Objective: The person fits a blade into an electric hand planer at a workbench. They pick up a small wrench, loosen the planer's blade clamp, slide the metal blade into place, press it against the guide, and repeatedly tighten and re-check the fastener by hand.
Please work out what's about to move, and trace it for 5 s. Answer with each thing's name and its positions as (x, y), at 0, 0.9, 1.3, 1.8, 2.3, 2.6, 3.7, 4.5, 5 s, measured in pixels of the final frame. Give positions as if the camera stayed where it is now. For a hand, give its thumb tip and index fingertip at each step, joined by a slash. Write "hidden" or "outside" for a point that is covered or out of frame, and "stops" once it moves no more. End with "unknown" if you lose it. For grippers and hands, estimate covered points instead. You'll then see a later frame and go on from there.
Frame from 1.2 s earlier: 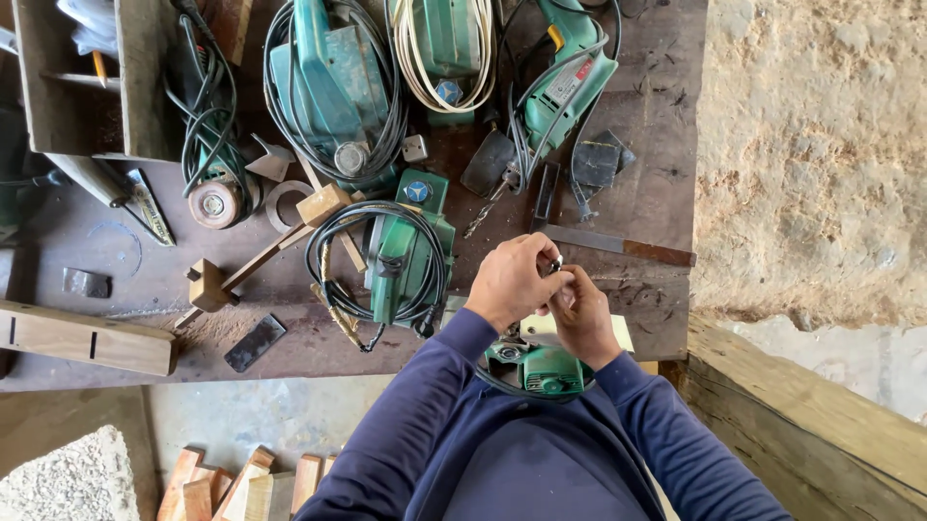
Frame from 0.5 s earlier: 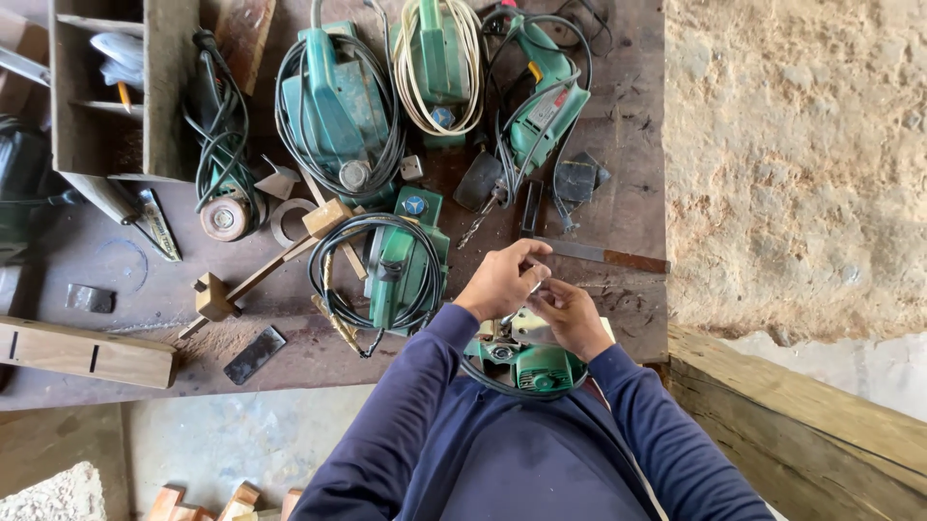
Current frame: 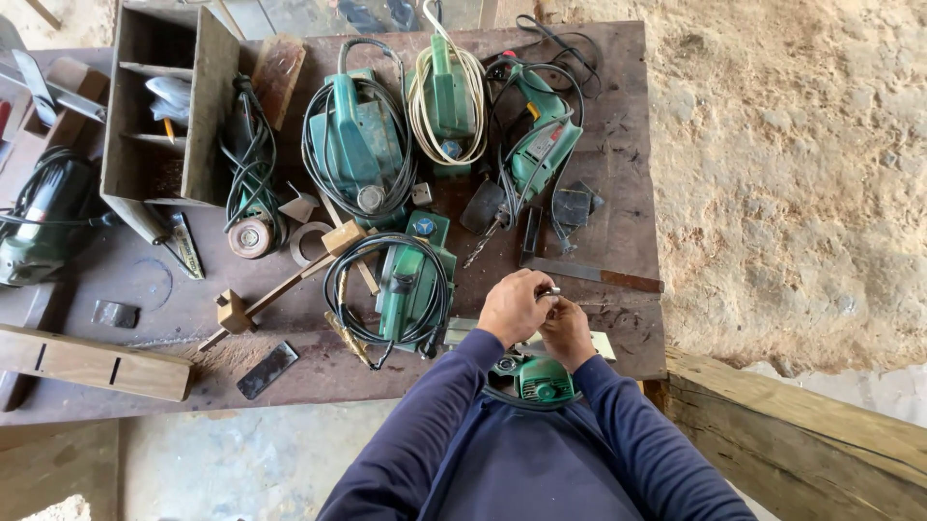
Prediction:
small metal socket wrench: (547, 294) (532, 317) (588, 306) (611, 319) (588, 309) (548, 276) (563, 276) (553, 273) (514, 284)
green electric planer with shiny metal sole plate: (533, 369) (533, 369) (539, 361) (545, 358) (549, 355) (546, 355) (547, 347) stops
left hand: (552, 297)/(547, 288) (551, 277)/(544, 277) (495, 392)/(507, 314) (494, 388)/(510, 312) (495, 380)/(505, 313) (496, 379)/(507, 310) (502, 367)/(503, 299) (505, 364)/(501, 294) (505, 360)/(503, 294)
right hand: (534, 310)/(535, 308) (527, 321)/(533, 321) (587, 302)/(582, 303) (612, 315)/(605, 315) (589, 296)/(581, 302) (551, 288)/(550, 270) (563, 283)/(567, 274) (558, 276)/(560, 267) (528, 291)/(514, 272)

